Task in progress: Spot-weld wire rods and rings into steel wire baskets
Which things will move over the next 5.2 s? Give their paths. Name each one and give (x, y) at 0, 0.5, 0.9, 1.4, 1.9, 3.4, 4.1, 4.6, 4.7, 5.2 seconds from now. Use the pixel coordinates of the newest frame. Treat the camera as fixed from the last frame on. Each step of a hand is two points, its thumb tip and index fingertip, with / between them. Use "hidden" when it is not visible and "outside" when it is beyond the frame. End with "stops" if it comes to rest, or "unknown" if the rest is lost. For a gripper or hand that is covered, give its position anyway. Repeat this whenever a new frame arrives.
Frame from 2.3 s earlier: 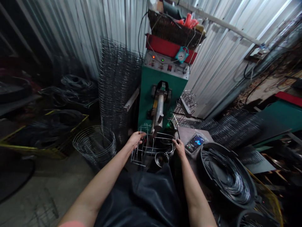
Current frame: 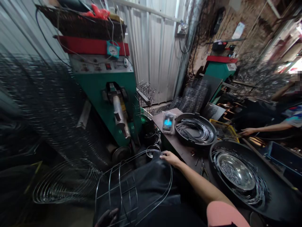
steel wire basket with handle: (125, 192) (115, 173) (119, 170) (120, 156) (123, 151) (126, 151) (124, 148) (125, 146) (125, 146) (124, 154)
right hand: (160, 157)/(160, 159) (156, 149)/(154, 149) (139, 153)/(139, 151) (133, 140)/(135, 141) (130, 138)/(132, 138) (140, 138)/(142, 138) (134, 134)/(138, 136) (133, 131)/(137, 133) (133, 131)/(137, 133) (135, 139)/(138, 139)

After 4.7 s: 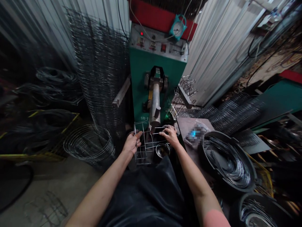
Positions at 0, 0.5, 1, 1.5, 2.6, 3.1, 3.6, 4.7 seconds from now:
steel wire basket with handle: (147, 144) (143, 153) (138, 177) (136, 177) (137, 212) (137, 219) (140, 219) (143, 197)
left hand: (144, 133)/(138, 132) (139, 142)/(137, 139) (127, 155)/(129, 157) (118, 162)/(127, 159) (135, 144)/(136, 139) (134, 147)/(137, 141) (140, 148)/(143, 141) (143, 138)/(146, 137)
right hand: (160, 132)/(162, 135) (159, 143)/(161, 143) (168, 150)/(169, 149) (184, 149)/(180, 144) (167, 147)/(164, 143) (161, 145)/(158, 146) (158, 146)/(155, 141) (158, 137)/(155, 135)

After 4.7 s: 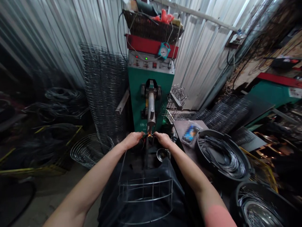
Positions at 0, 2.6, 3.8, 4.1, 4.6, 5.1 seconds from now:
steel wire basket with handle: (146, 189) (130, 198) (137, 168) (137, 164) (137, 159) (136, 159)
left hand: (142, 138)/(146, 137) (120, 211)/(116, 205) (128, 173)/(126, 170) (129, 166)/(127, 166) (133, 159)/(128, 159) (133, 161)/(128, 160)
right hand: (155, 137)/(153, 136) (226, 183)/(221, 182) (153, 142)/(153, 146) (153, 139)/(152, 142) (153, 135)/(153, 139) (149, 157)/(148, 159)

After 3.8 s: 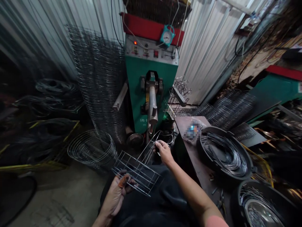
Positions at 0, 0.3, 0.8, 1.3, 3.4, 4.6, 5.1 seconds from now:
steel wire basket with handle: (138, 170) (138, 166) (137, 159) (137, 159) (137, 176) (132, 164) (133, 166)
left hand: (129, 176)/(126, 172) (130, 168)/(127, 166) (133, 161)/(128, 159) (133, 163)/(128, 161) (128, 173)/(127, 173) (122, 166)/(121, 164) (124, 166)/(122, 165)
right hand: (155, 142)/(155, 146) (154, 138)/(154, 141) (155, 134)/(155, 137) (151, 157)/(149, 159) (261, 214)/(258, 215) (156, 139)/(156, 144) (155, 140)/(155, 144)

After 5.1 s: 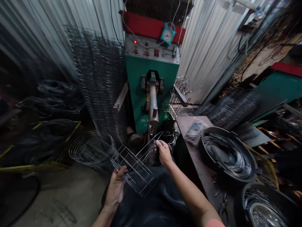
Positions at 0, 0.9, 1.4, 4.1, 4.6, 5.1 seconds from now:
steel wire basket with handle: (134, 168) (137, 162) (135, 163) hidden hidden hidden
steel wire basket frame: hidden hidden hidden hidden (90, 150) (123, 176)
left hand: (124, 169)/(123, 167) (129, 163)/(128, 163) (127, 162)/(126, 162) (35, 201)/(40, 197) (96, 152)/(92, 156) unknown
right hand: (156, 141)/(156, 145) (156, 157)/(154, 157) (152, 159)/(150, 162) unknown

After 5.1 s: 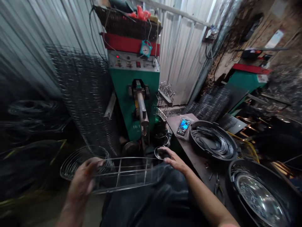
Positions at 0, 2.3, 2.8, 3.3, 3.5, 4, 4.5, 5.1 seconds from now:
steel wire basket frame: (124, 174) hidden (155, 166) (156, 168) (155, 169) (135, 155) (137, 152) (138, 148)
U-shaped double wire handle: hidden hidden (213, 138) (235, 123) (238, 120) (185, 140) (159, 138) (153, 137)
right hand: (164, 162)/(159, 152) (211, 151)/(211, 149) (219, 146)/(217, 145) (243, 127)/(241, 126) (247, 122)/(245, 120) (193, 136)/(191, 136) (164, 137)/(163, 138) (160, 134)/(158, 135)

